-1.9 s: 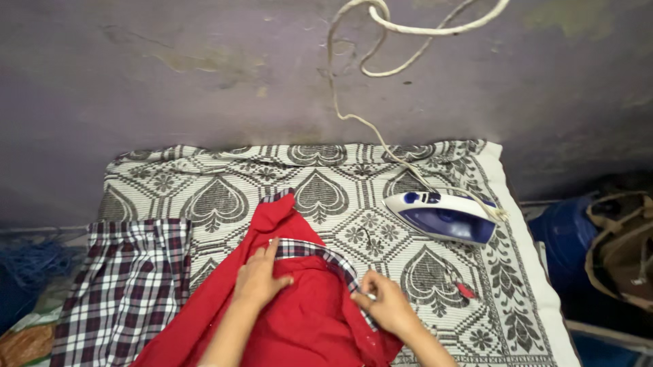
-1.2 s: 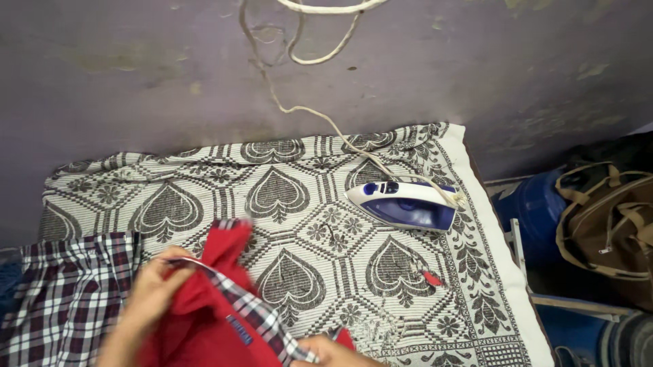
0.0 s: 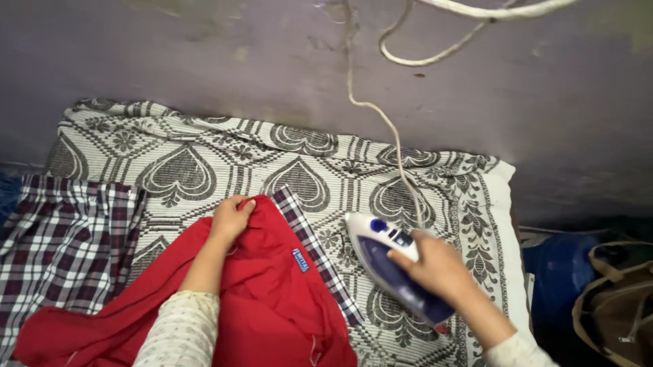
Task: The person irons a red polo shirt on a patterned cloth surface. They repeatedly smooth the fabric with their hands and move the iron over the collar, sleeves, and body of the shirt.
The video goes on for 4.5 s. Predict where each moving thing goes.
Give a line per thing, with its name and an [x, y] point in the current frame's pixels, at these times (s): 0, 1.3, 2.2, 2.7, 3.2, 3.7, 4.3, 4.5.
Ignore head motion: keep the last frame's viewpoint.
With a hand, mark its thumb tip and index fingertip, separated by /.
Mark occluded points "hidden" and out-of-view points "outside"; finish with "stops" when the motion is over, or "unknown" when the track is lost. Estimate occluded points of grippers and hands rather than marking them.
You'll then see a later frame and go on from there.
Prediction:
red polo shirt with plaid collar: [240, 296] [238, 312] [245, 315] [241, 310] [240, 309] [236, 314] [235, 306] [232, 306]
blue and white corded iron: [398, 267] [367, 320] [305, 244] [363, 319] [302, 227] [343, 296] [403, 262] [408, 272]
left hand: [253, 203]/[250, 201] [251, 215]/[248, 207] [251, 213]/[249, 210] [249, 212]/[248, 213] [248, 207]/[249, 212] [248, 205]/[247, 209] [265, 206]/[257, 192] [263, 205]/[270, 189]
right hand: [393, 256]/[409, 243] [351, 307]/[375, 294] [290, 235]/[313, 225] [348, 310]/[372, 305] [280, 211]/[308, 208] [324, 285]/[350, 280] [378, 252]/[408, 234] [325, 309]/[340, 296]

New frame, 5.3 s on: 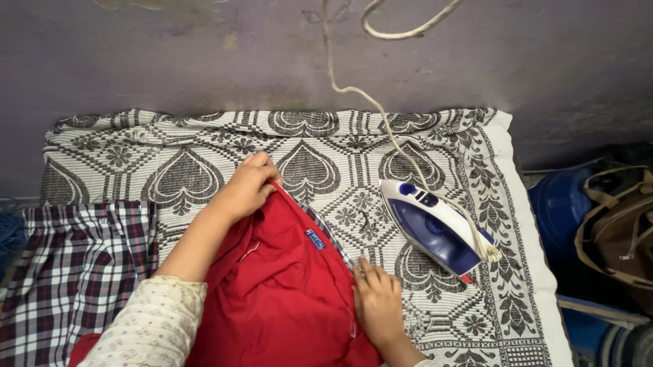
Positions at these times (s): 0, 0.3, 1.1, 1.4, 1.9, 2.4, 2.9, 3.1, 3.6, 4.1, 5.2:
red polo shirt with plaid collar: [270, 294] [270, 284] [290, 283] [290, 285] [286, 286] [282, 287] [286, 289] [286, 288] [287, 292] [290, 292] [282, 289]
blue and white corded iron: [436, 226] [436, 226] [436, 226] [440, 225] [437, 225] [375, 248] [325, 198] [359, 231] [388, 258] [326, 195] [337, 210]
left hand: [274, 188]/[277, 181] [283, 181]/[283, 177] [300, 180]/[294, 170] [301, 184]/[290, 171] [289, 191]/[277, 179] [285, 189]/[278, 182] [281, 192]/[277, 182] [281, 192]/[276, 182] [283, 192]/[277, 184] [281, 189]/[277, 183] [268, 177]/[270, 176]
right hand: [355, 287]/[357, 269] [353, 287]/[355, 275] [378, 277]/[388, 269] [430, 227]/[443, 208] [427, 212]/[453, 208] [365, 240]/[387, 228] [311, 186]/[335, 175] [350, 222]/[370, 209] [379, 250]/[400, 241] [313, 185]/[336, 173] [324, 201]/[346, 191]

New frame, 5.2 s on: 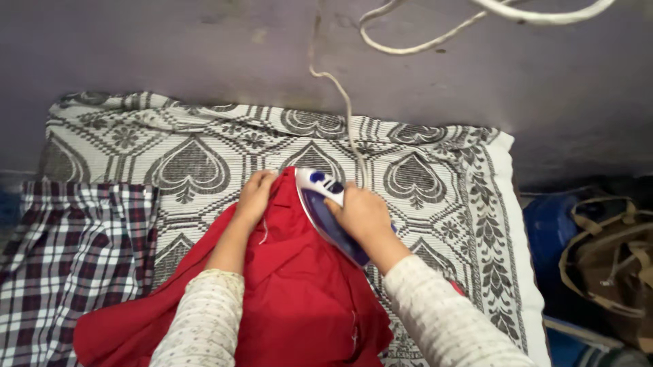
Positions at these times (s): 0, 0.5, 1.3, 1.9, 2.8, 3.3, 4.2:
red polo shirt with plaid collar: [273, 285] [247, 279] [238, 271] [254, 279] [183, 280] [159, 297] [241, 251]
blue and white corded iron: [337, 212] [409, 286] [424, 183] stops
left hand: [271, 172]/[272, 171] [333, 239]/[347, 227] [332, 234]/[337, 231] [293, 175]/[288, 159] [17, 300]/outside outside [310, 295]/[316, 280]
right hand: [326, 202]/[348, 194] [408, 282]/[425, 273] [412, 181]/[432, 171] [358, 253]/[373, 219] [230, 240]/[214, 205] [408, 303]/[408, 290] [383, 244]/[381, 239]

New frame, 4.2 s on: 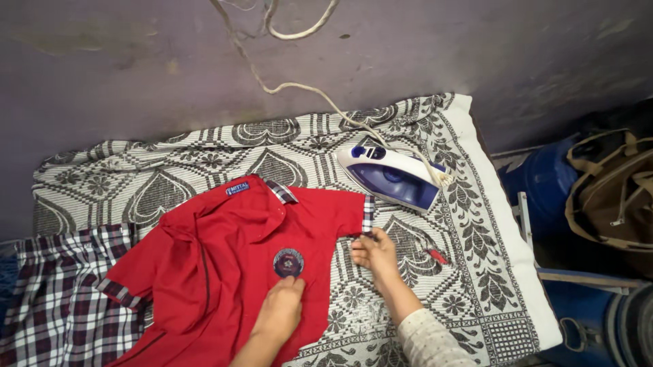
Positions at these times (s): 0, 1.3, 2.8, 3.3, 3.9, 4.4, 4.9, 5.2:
red polo shirt with plaid collar: [235, 273] [233, 280] [233, 280] [233, 280] [233, 280] [227, 265] [251, 272] [251, 267]
blue and white corded iron: [393, 175] [391, 174] [321, 230] [368, 240] [368, 228] [394, 216] [345, 225] [331, 198]
left hand: [296, 302]/[299, 287] [336, 294]/[321, 257] [326, 306]/[291, 252] [326, 306]/[293, 251] [325, 303]/[291, 252] [276, 174]/[273, 172] [258, 176]/[253, 175] [251, 188]/[247, 173]
right hand: [363, 238]/[362, 234] [386, 182]/[392, 157] [300, 222]/[322, 205] [350, 231]/[375, 220] [353, 218]/[378, 206] [385, 200]/[413, 207] [333, 211]/[359, 206] [315, 186]/[342, 182]

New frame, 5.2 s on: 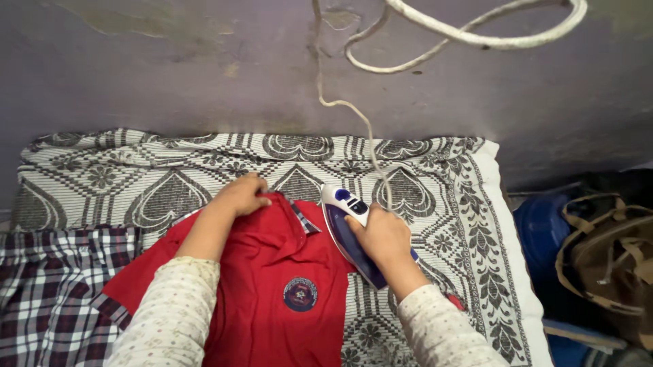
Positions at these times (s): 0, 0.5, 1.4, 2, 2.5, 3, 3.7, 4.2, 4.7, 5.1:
red polo shirt with plaid collar: [250, 285] [252, 291] [248, 287] [249, 272] [161, 250] [192, 256] outside [237, 235] [244, 235] [244, 235]
blue and white corded iron: [360, 233] [369, 253] [435, 237] [443, 261] [443, 261] [443, 261] [443, 261] [443, 261] [443, 261] [446, 245]
left hand: [270, 208]/[267, 191] [258, 206]/[252, 199] [253, 212]/[249, 197] [236, 118]/[252, 110] outside [62, 165]/[82, 199] outside [251, 341]/[237, 320] [267, 330]/[257, 315] [284, 337]/[272, 322]
right hand: [347, 219]/[373, 218] [354, 242]/[380, 237] [429, 222]/[455, 219] [297, 324]/[310, 281] [373, 153]/[379, 143] [266, 308]/[279, 256] outside [374, 292]/[372, 274] [393, 257]/[400, 245] [423, 211]/[444, 195]

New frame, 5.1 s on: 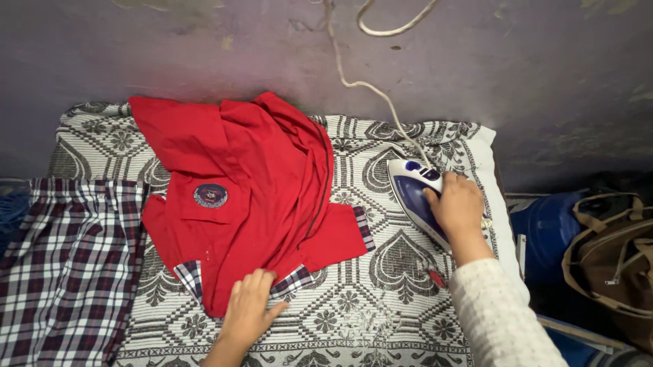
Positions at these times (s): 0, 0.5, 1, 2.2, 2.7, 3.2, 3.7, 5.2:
blue and white corded iron: [428, 202] [386, 233] [304, 220] [346, 258] [335, 248] [281, 260] [316, 247] [319, 258]
left hand: [281, 295]/[271, 280] [269, 276]/[269, 277] [256, 268]/[258, 273] [254, 270]/[255, 275] [253, 270]/[255, 274] [250, 275]/[252, 278] stops
right hand: [424, 193]/[446, 179] [401, 225]/[407, 227] [333, 208]/[338, 214] [366, 254]/[379, 255] [354, 243]/[368, 232] [310, 289]/[321, 270] [344, 252]/[363, 243] [330, 247]/[338, 263]

